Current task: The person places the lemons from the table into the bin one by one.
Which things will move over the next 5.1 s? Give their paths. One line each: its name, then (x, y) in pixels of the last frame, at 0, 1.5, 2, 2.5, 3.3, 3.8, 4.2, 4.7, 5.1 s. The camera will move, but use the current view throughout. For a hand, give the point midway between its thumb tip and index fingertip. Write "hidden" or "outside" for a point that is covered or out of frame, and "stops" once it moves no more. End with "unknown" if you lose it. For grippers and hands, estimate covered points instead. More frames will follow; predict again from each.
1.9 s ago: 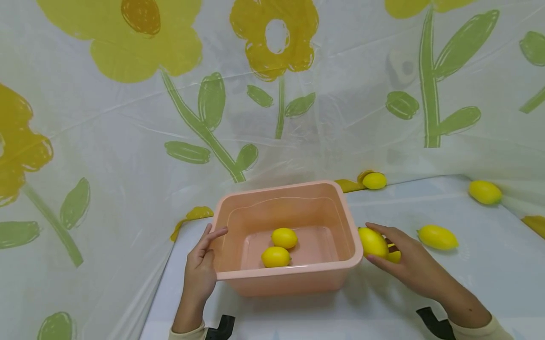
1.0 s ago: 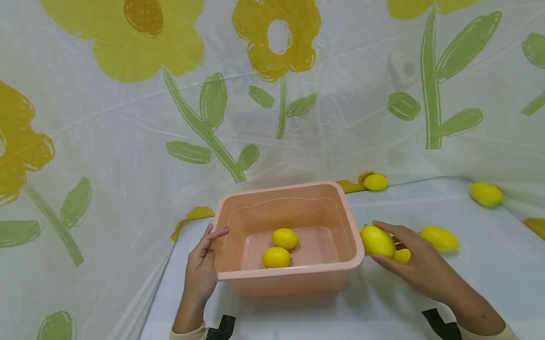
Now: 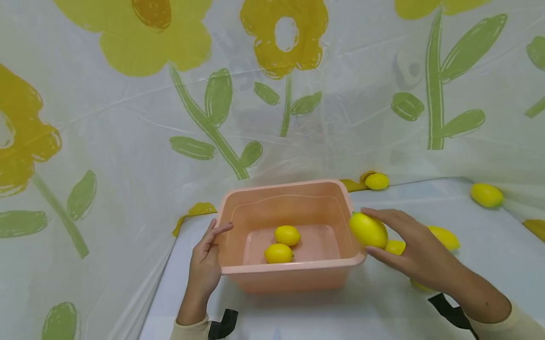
yellow lemon: (368, 230) (321, 247) (321, 252) (324, 255) (324, 258) (329, 260) stops
right hand: (363, 232) (315, 256) (318, 261) (322, 261) (325, 267) (312, 253) (308, 240) (322, 235) (337, 236)

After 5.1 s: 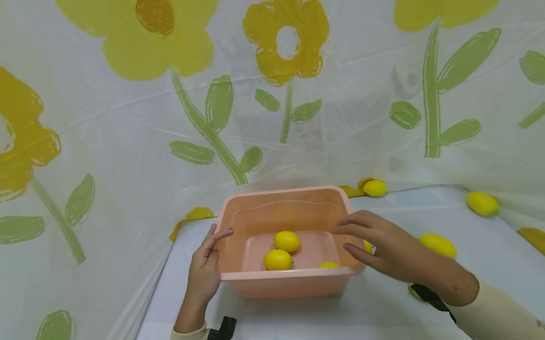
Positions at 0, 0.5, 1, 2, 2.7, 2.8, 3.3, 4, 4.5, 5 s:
right hand: (338, 242) (366, 250) (377, 252) (383, 257) (384, 264) stops

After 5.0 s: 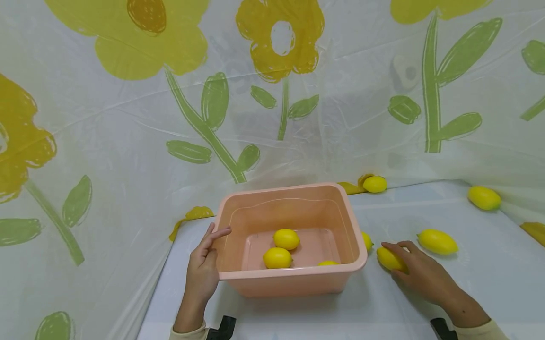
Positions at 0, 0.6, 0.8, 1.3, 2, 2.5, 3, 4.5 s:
yellow lemon: (393, 259) (395, 255) (395, 255) (395, 253) (394, 253) (389, 246) (378, 241) (335, 234)
right hand: (386, 262) (386, 258) (387, 258) (387, 255) (388, 256) (383, 251) (372, 245) (329, 240)

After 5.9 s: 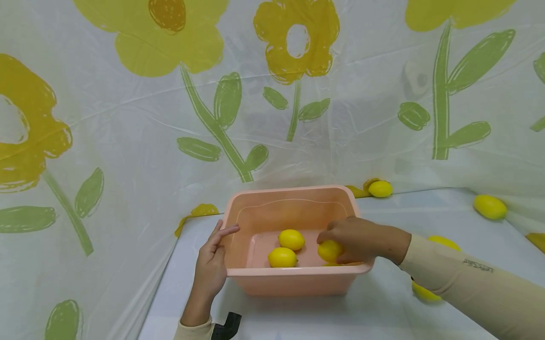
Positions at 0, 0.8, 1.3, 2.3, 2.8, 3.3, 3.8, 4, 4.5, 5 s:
right hand: (327, 257) (328, 261) (331, 259) (329, 254) (332, 260) (325, 256) (317, 240) (330, 236) (373, 232) (378, 229)

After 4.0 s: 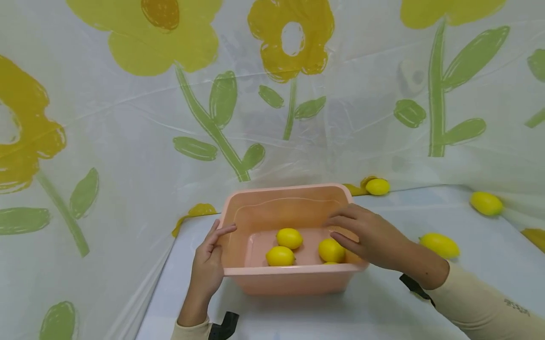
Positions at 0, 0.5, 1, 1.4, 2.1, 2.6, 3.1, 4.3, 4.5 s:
yellow lemon: hidden (370, 243) (370, 243) (370, 243) (370, 243) (372, 247) (372, 246) (377, 251) (381, 251)
right hand: (327, 234) (369, 230) (375, 227) (365, 233) (356, 241) (356, 245) (358, 246) (365, 251) (371, 251)

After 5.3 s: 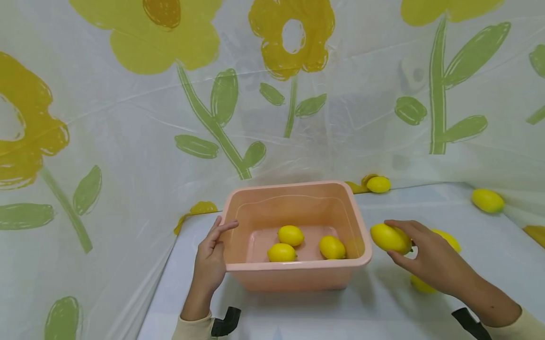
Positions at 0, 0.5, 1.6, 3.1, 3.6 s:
yellow lemon: (390, 238) (394, 225) (351, 209) (326, 227) (329, 231)
right hand: (385, 239) (390, 226) (346, 212) (321, 232) (327, 235)

